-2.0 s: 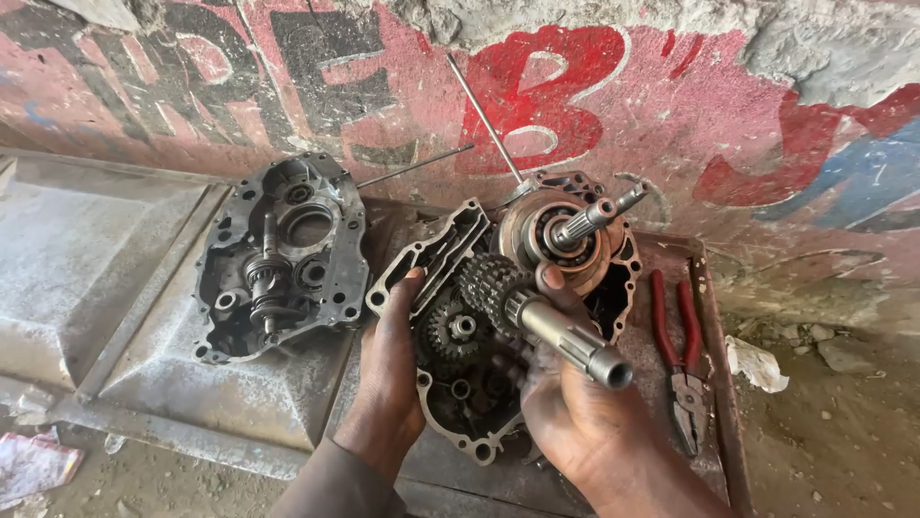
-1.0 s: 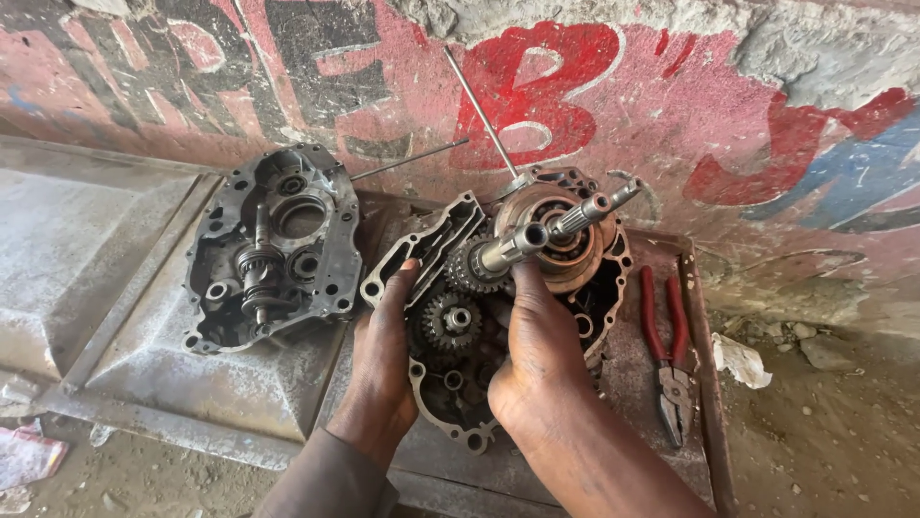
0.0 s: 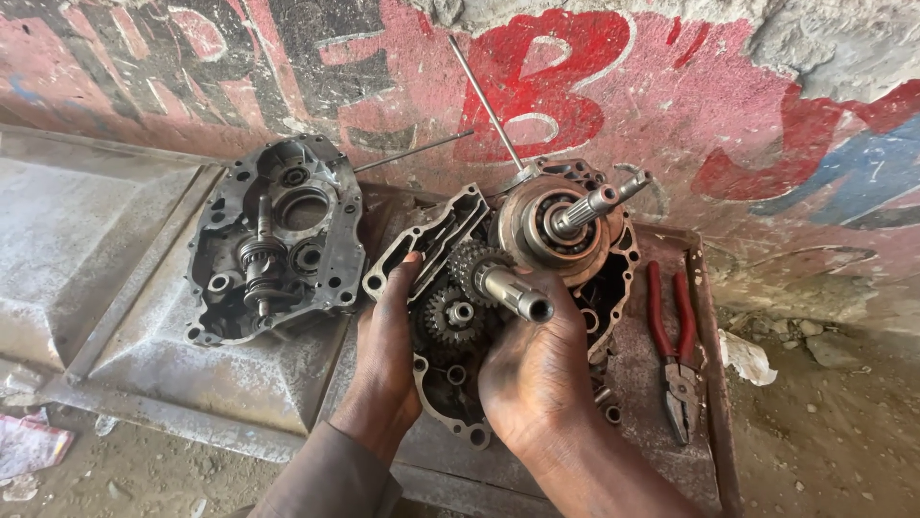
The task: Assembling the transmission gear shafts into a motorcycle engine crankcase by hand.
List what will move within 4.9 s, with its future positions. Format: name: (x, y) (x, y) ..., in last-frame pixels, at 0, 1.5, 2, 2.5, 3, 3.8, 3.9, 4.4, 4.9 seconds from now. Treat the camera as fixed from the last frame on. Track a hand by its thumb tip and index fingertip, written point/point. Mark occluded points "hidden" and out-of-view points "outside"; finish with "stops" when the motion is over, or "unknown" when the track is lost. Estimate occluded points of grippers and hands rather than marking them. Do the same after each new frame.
long transmission shaft with small gears: (493, 282) (492, 234) (482, 247) (488, 280) (494, 283) (490, 248) (494, 244) (482, 238) (486, 271)
left hand: (417, 256)/(430, 259) (441, 229)/(445, 271) (428, 237)/(441, 272) (413, 261)/(444, 256) (417, 257)/(446, 270) (458, 248)/(457, 273) (463, 250)/(456, 272) (456, 256)/(450, 279) (450, 264)/(443, 284)
right hand: (519, 267)/(499, 258) (488, 197)/(492, 245) (489, 219)/(488, 238) (520, 250)/(499, 235) (535, 291)/(495, 255) (505, 248)/(491, 252) (504, 240)/(493, 254) (478, 202)/(477, 246) (488, 219)/(478, 249)

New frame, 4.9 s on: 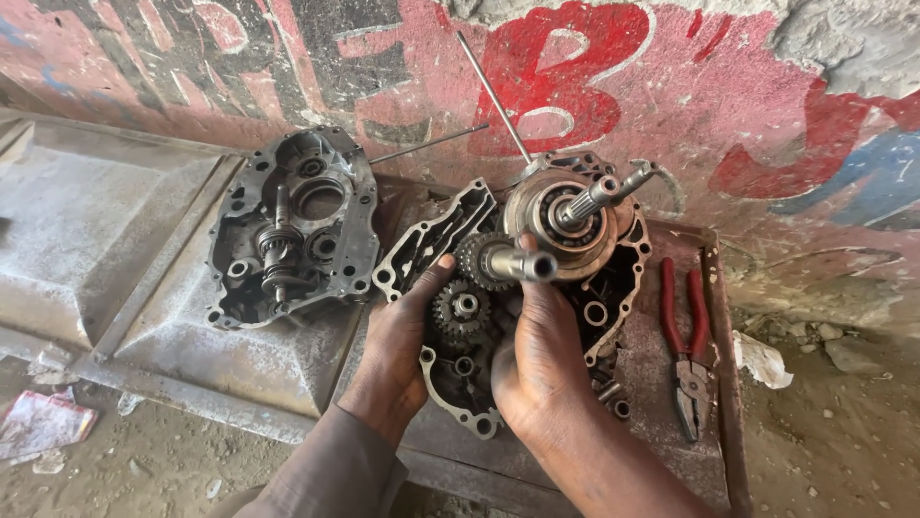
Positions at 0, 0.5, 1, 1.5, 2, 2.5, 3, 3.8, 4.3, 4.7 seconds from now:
long transmission shaft with small gears: (497, 262) (503, 257) (558, 285) (617, 310) (612, 300) (611, 305) (612, 307) (604, 276) (617, 281) (618, 280)
left hand: (461, 255)/(454, 275) (451, 243)/(456, 269) (443, 254)/(458, 268) (439, 257)/(453, 270) (435, 256)/(460, 260) (439, 257)/(456, 260) (436, 256)/(460, 258) (441, 249)/(475, 255) (446, 253)/(472, 254) (435, 253)/(469, 249)
right hand: (501, 209)/(490, 240) (512, 210)/(488, 233) (583, 253)/(542, 263) (635, 270)/(594, 300) (628, 261)/(584, 288) (623, 261)/(589, 290) (623, 261)/(593, 293) (616, 263)/(576, 288) (643, 257)/(582, 284) (641, 258)/(588, 289)

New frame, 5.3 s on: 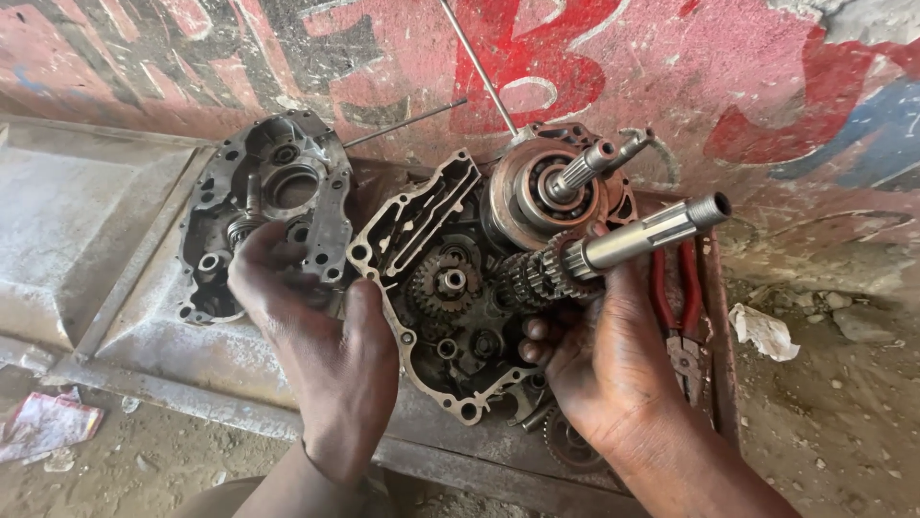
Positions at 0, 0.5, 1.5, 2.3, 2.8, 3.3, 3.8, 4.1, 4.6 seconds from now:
long transmission shaft with small gears: (592, 255) (580, 260) (570, 272) (560, 284) (557, 287) stops
short transmission shaft with large gears: (446, 283) (440, 298) (432, 304) (411, 309) (413, 311) (413, 308) (415, 304) (417, 296) (422, 294)
left hand: (353, 300)/(287, 231) (419, 342)/(469, 258) (429, 342)/(468, 276) (411, 357)/(461, 281) (405, 360)/(459, 286) (409, 361)/(452, 288) (409, 358)/(449, 291) (413, 358)/(454, 286) (409, 346)/(445, 282)
right hand: (606, 226)/(566, 260) (604, 235)/(551, 267) (592, 243)/(545, 279) (577, 248)/(532, 277) (573, 251)/(528, 277) (564, 252)/(524, 275) (567, 248)/(527, 274) (565, 252)/(531, 276) (559, 268)/(543, 248)

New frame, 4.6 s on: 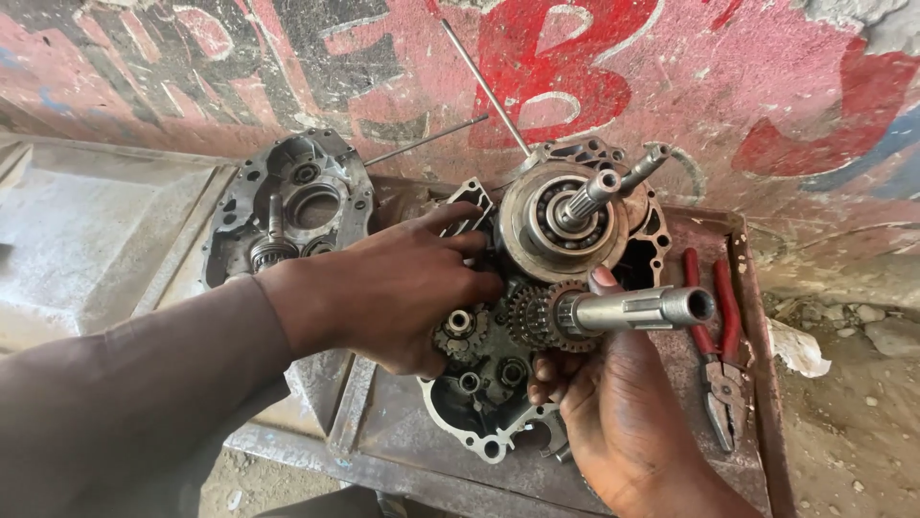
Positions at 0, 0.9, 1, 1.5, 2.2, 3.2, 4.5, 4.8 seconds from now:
long transmission shaft with small gears: (586, 312) (620, 290) (618, 290) (624, 290) (637, 296) (702, 299) (601, 329) (589, 336)
short transmission shaft with large gears: (461, 325) (509, 305) (507, 307) (523, 299) (435, 260) (500, 278) (509, 279) (509, 302)
left hand: (440, 372)/(475, 304) (484, 370)/(524, 298) (484, 374)/(508, 300) (511, 372)/(564, 286) (457, 305)/(444, 229) (550, 296)/(505, 246) (551, 335)/(517, 240) (543, 373)/(520, 261)
right hand: (596, 289)/(577, 268) (644, 260)/(592, 299) (631, 266)/(585, 300) (640, 266)/(590, 297) (669, 267)/(600, 283) (746, 251)/(658, 260) (640, 274)/(617, 239) (622, 268)/(609, 317)

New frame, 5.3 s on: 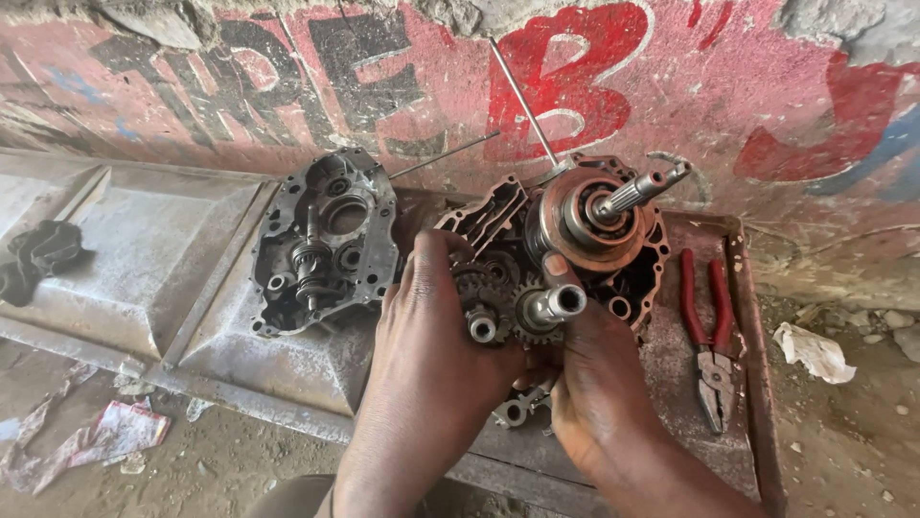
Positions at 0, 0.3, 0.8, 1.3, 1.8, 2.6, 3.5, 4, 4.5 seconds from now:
long transmission shaft with small gears: (542, 308) (543, 309) (567, 291) (573, 279) (575, 276) (570, 266) (574, 257) (579, 268) (571, 259)
short transmission shaft with large gears: (482, 305) (485, 311) (506, 283) (514, 257) (505, 260) (496, 271) (499, 270) (514, 285) (511, 278)
left hand: (527, 355)/(469, 262) (521, 361)/(478, 269) (532, 328)/(515, 249) (569, 274)/(543, 232) (563, 281)/(526, 230) (540, 300)/(505, 233) (520, 307)/(503, 233) (525, 313)/(512, 230) (526, 304)/(514, 222)
right hand: (557, 262)/(532, 296) (552, 262)/(538, 307) (572, 247)/(539, 295) (583, 243)/(544, 297) (598, 233)/(537, 279) (575, 256)/(522, 280) (580, 255)/(538, 265) (590, 264)/(552, 263) (592, 263)/(544, 263)

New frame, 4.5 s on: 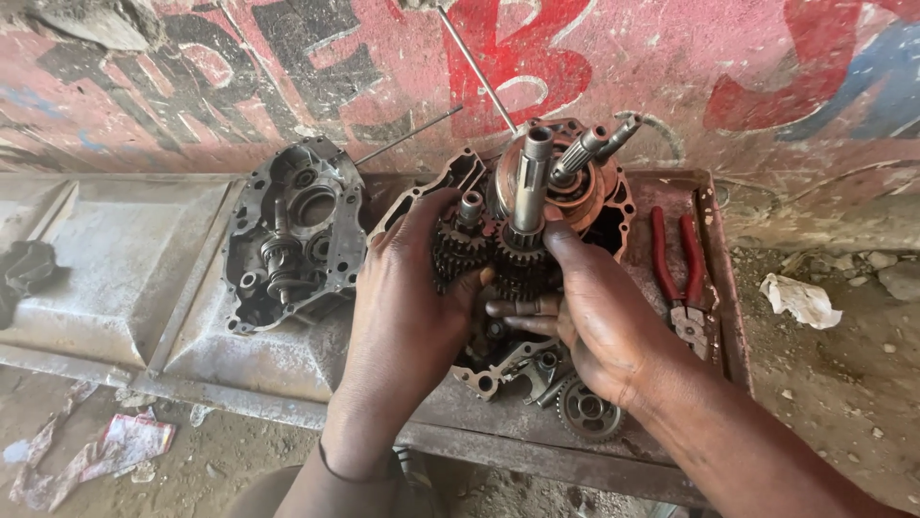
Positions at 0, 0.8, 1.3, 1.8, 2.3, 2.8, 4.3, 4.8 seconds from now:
long transmission shaft with small gears: (526, 227) (527, 201) (583, 177) (772, 171) (695, 251) (644, 307) (632, 301) (632, 301)
short transmission shaft with large gears: (461, 252) (410, 229) (366, 217) (383, 230) (381, 235) (380, 234) (385, 242) (391, 243)
left hand: (481, 277)/(458, 194) (437, 239)/(380, 177) (332, 220)/(337, 214) (352, 220)/(372, 205) (341, 223)/(355, 213) (346, 222)/(374, 211) (369, 228)/(367, 215) (373, 226)/(369, 213)
right hand: (545, 229)/(501, 234) (552, 207)/(508, 214) (602, 182)/(578, 186) (766, 149)/(733, 176) (691, 229)/(671, 203) (642, 314)/(637, 225) (493, 302)/(448, 275) (498, 301)/(453, 291)

